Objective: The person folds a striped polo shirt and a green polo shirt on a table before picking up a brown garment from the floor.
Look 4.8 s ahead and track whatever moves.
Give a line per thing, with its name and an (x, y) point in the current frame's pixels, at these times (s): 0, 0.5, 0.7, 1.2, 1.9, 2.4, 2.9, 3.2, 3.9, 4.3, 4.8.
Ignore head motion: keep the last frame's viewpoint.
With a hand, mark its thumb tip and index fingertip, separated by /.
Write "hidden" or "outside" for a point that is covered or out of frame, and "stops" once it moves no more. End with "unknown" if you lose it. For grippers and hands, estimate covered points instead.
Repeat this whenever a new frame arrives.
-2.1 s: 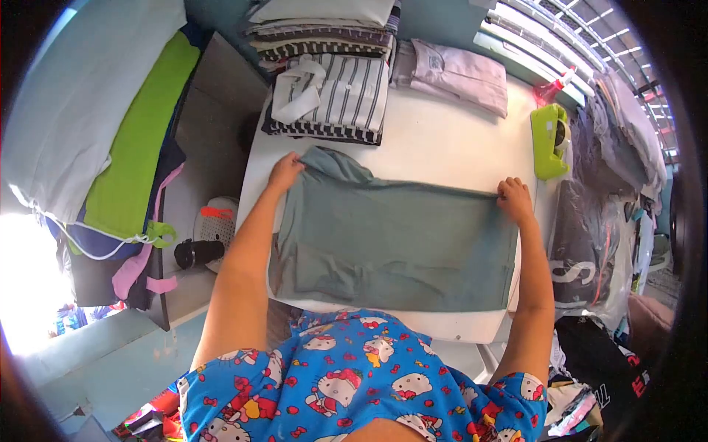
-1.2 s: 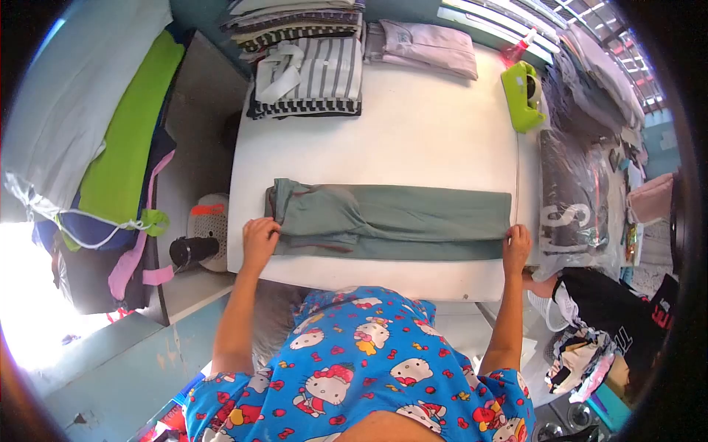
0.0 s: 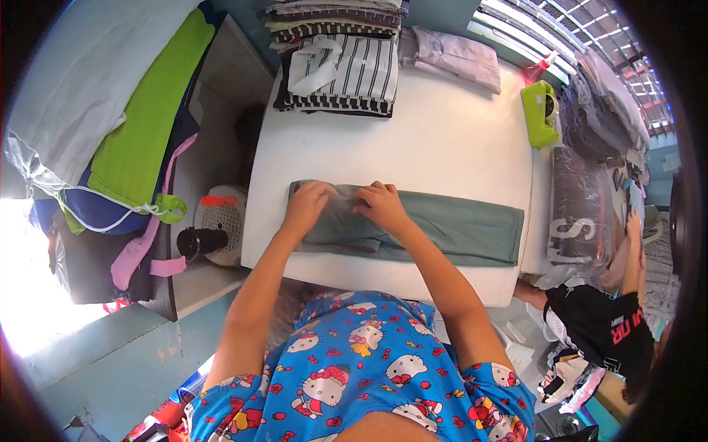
green polo shirt: (407, 225) (408, 226) (404, 224) (412, 227) (392, 224) (350, 217) (349, 215) (346, 214) (283, 202) (334, 204) (353, 212)
left hand: (328, 198)/(333, 193) (320, 219)/(317, 202) (324, 215)/(314, 205) (331, 212)/(323, 191) (273, 208)/(282, 200) (288, 208)/(289, 200) (289, 214)/(290, 212) (293, 214)/(293, 217) (276, 204)/(298, 193) (261, 230)/(276, 207) (298, 222)/(295, 218)
right hand: (355, 211)/(357, 200) (379, 221)/(379, 211) (413, 200)/(415, 187) (512, 243)/(524, 242) (475, 222)/(473, 204) (323, 221)/(327, 202) (400, 225)/(404, 218) (401, 201)/(411, 196) (320, 230)/(311, 219) (404, 214)/(398, 215) (413, 220)/(416, 222)

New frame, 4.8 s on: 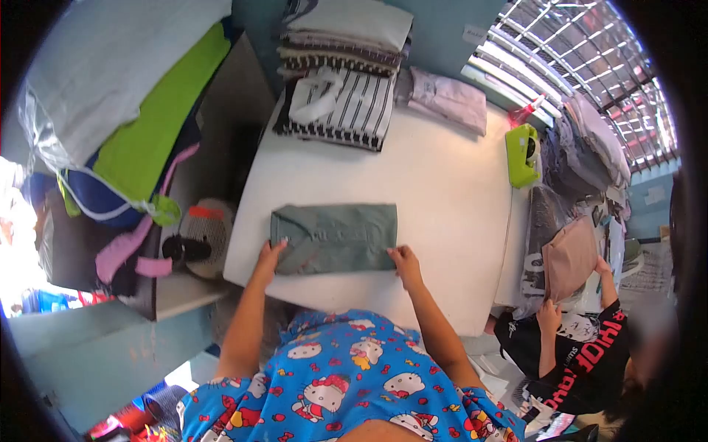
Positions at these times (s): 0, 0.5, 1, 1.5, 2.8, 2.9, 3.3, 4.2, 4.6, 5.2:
green polo shirt: (335, 238) (313, 166) (336, 99) (332, 93) (340, 99) (344, 102) (328, 100) stops
left hand: (284, 241)/(280, 238) (261, 148)/(264, 141) (281, 97)/(281, 97) (280, 90)/(274, 87) (301, 87)/(300, 78) (308, 90)/(305, 80) (266, 191)/(255, 171) (271, 267)/(247, 250) (328, 377)/(324, 367) outside
right hand: (392, 249)/(395, 252) (393, 174)/(397, 169) (390, 117)/(394, 119) (390, 98)/(398, 96) (384, 103)/(383, 108) (388, 109)/(387, 110) (400, 106)/(390, 111) (309, 239)/(304, 222) (314, 229)/(304, 213) (232, 400)/(228, 398)

